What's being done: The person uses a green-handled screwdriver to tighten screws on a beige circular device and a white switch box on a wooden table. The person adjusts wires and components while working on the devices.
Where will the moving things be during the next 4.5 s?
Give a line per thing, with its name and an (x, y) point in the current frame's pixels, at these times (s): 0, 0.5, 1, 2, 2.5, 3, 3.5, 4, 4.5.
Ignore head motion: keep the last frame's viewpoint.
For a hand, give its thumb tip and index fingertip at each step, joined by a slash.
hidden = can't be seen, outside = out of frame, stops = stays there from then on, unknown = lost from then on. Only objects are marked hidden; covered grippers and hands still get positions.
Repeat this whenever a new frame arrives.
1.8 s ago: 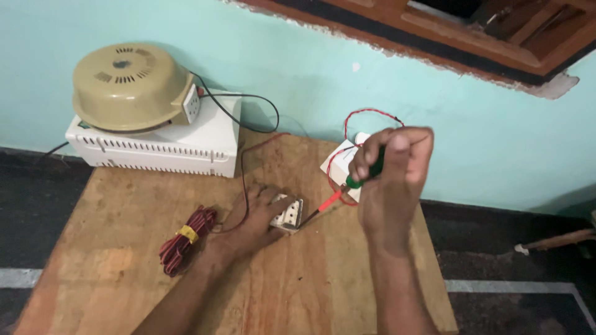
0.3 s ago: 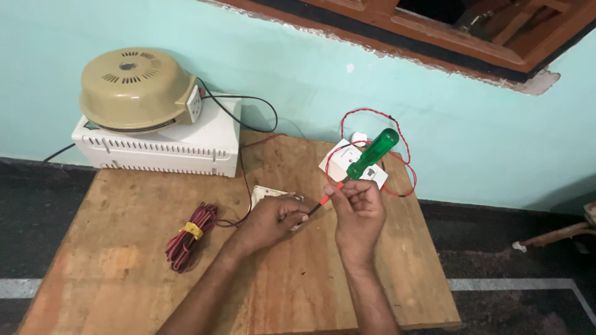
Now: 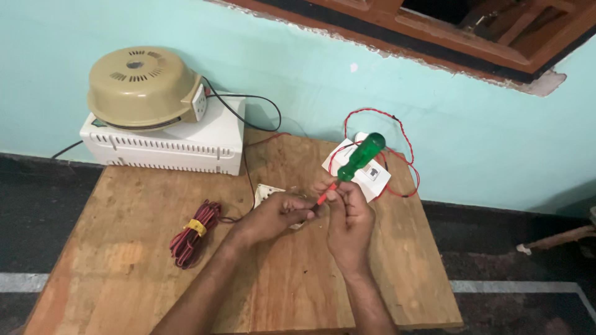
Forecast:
green-handled screwdriver: (335, 184) (337, 184) (338, 184) (335, 186) (353, 177) (350, 162) (346, 161) (333, 168) (334, 159)
white switch and socket faceplate: (272, 197) (272, 197) (272, 197) (272, 197) (287, 208) (294, 207) (294, 208) (296, 208) (296, 204)
white switch box base: (260, 198) (260, 198) (260, 198) (260, 198) (287, 223) (295, 222) (295, 222) (296, 214) (253, 200)
left hand: (313, 216)/(316, 217) (313, 216)/(312, 214) (315, 217)/(309, 217) (317, 218)/(302, 217) (292, 189)/(301, 186) (290, 209)/(295, 192) (290, 206)/(297, 191) (301, 190)/(311, 178) (309, 216)/(302, 188)
right hand: (331, 193)/(328, 187) (332, 195)/(327, 182) (323, 199)/(325, 187) (326, 198)/(326, 186) (338, 193)/(343, 177) (337, 172)/(340, 160) (332, 172)/(337, 161) (323, 175)/(323, 169) (322, 170)/(325, 161)

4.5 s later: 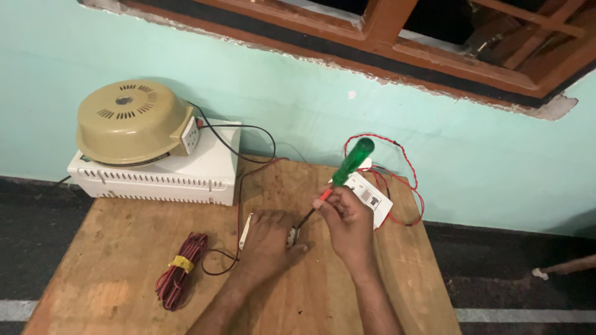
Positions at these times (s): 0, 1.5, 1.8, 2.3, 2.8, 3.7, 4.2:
green-handled screwdriver: (331, 189) (336, 189) (337, 184) (327, 184) (334, 182) (334, 181) (353, 180)
white switch and socket faceplate: (292, 235) hidden (277, 238) stops
white switch box base: (246, 233) (246, 231) (273, 253) stops
left hand: (306, 248)/(298, 218) (304, 239)/(300, 220) (305, 219)/(311, 214) (305, 221)/(304, 217) (307, 220)/(306, 214) (306, 221)/(305, 213) (295, 216)/(301, 208)
right hand: (318, 201)/(321, 191) (324, 201)/(320, 195) (326, 199)/(319, 191) (316, 200)/(313, 191) (316, 199)/(315, 187) (318, 203)/(323, 181) (334, 198)/(339, 181)

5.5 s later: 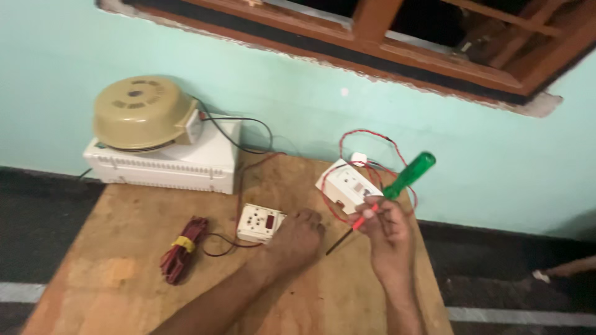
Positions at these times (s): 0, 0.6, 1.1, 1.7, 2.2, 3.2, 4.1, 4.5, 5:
green-handled screwdriver: (377, 206) (260, 182) (256, 184) (257, 185) (258, 188) (257, 193) (257, 190) (267, 162) (265, 155)
left hand: (313, 239)/(313, 232) (246, 219)/(254, 212) (246, 220)/(251, 218) (245, 222)/(255, 216) (252, 225)/(250, 224) (248, 220)/(246, 210) (253, 218)/(245, 210) (230, 196)/(239, 190) (247, 221)/(241, 209)
right hand: (367, 213)/(368, 201) (259, 184)/(266, 165) (250, 186)/(266, 170) (250, 190)/(259, 181) (254, 197)/(247, 187) (243, 202)/(244, 190) (242, 199)/(245, 188) (260, 169)/(261, 157) (258, 162)/(259, 150)

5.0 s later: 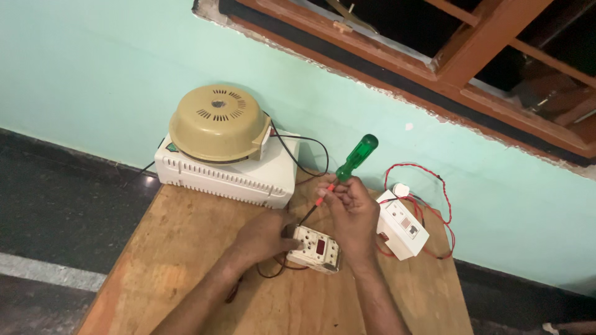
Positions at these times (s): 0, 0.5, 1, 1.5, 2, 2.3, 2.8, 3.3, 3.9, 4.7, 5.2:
green-handled screwdriver: (333, 185) (338, 182) (342, 182) (344, 183) (333, 184) (333, 185) (328, 181) (329, 181) (332, 186) (355, 187) (349, 231)
left hand: (296, 246)/(290, 231) (298, 250)/(292, 232) (298, 252)/(294, 231) (298, 251)/(293, 232) (313, 216)/(315, 212) (313, 215)/(311, 211) (317, 216)/(307, 208) (312, 214)/(317, 200) (311, 218)/(315, 201) (291, 227)/(295, 226) (289, 221)/(286, 222)
right hand: (325, 191)/(328, 179) (330, 188)/(329, 177) (332, 188)/(333, 177) (335, 189)/(335, 177) (325, 190)/(322, 182) (327, 192)/(320, 184) (319, 188)/(319, 181) (322, 190)/(321, 177) (323, 191)/(324, 176) (345, 192)/(344, 179) (346, 243)/(345, 238)

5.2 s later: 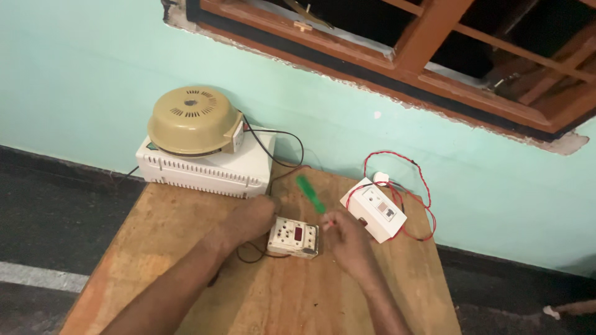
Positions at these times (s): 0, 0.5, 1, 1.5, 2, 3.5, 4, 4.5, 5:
green-handled screwdriver: (327, 218) (343, 236) (357, 258) (325, 227) (323, 225) (321, 226) (330, 234) (353, 259) (350, 266)
white switch and socket faceplate: (294, 234) (294, 234) (294, 234) (305, 240) (303, 239) (293, 211) (299, 226) (311, 268) (318, 272)
white switch box base: (292, 249) (292, 249) (292, 249) (309, 256) (308, 256) (302, 248) (313, 257) (316, 269) (316, 269)
left hand: (272, 213)/(270, 215) (284, 212)/(280, 204) (325, 275)/(329, 268) (303, 259)/(306, 233) (299, 257)/(308, 231) (296, 223)/(310, 199) (293, 235)/(311, 220) (312, 282)/(315, 244) (329, 286)/(313, 246)
right hand: (324, 228)/(324, 224) (333, 241)/(337, 240) (355, 260)/(359, 252) (306, 265)/(318, 222) (305, 266)/(318, 225) (306, 269)/(317, 226) (311, 276)/(326, 233) (340, 269)/(352, 240) (344, 263)/(339, 265)

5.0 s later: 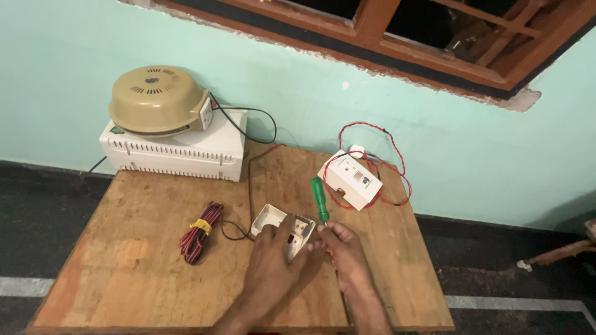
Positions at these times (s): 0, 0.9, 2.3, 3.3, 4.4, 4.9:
green-handled screwdriver: (327, 231) (332, 233) (325, 250) (329, 245) (359, 188) (319, 222)
white switch and socket faceplate: (294, 237) (295, 222) (299, 211) (297, 205) (246, 232) (246, 252)
left hand: (306, 249)/(288, 215) (303, 243)/(302, 208) (317, 222)/(292, 196) (319, 213)/(278, 185) (235, 219)/(231, 197) (227, 253)/(221, 226)
right hand: (321, 228)/(316, 231) (323, 225)/(322, 218) (312, 244)/(308, 244) (310, 240)/(310, 237) (351, 190)/(358, 174) (346, 187)/(346, 175)

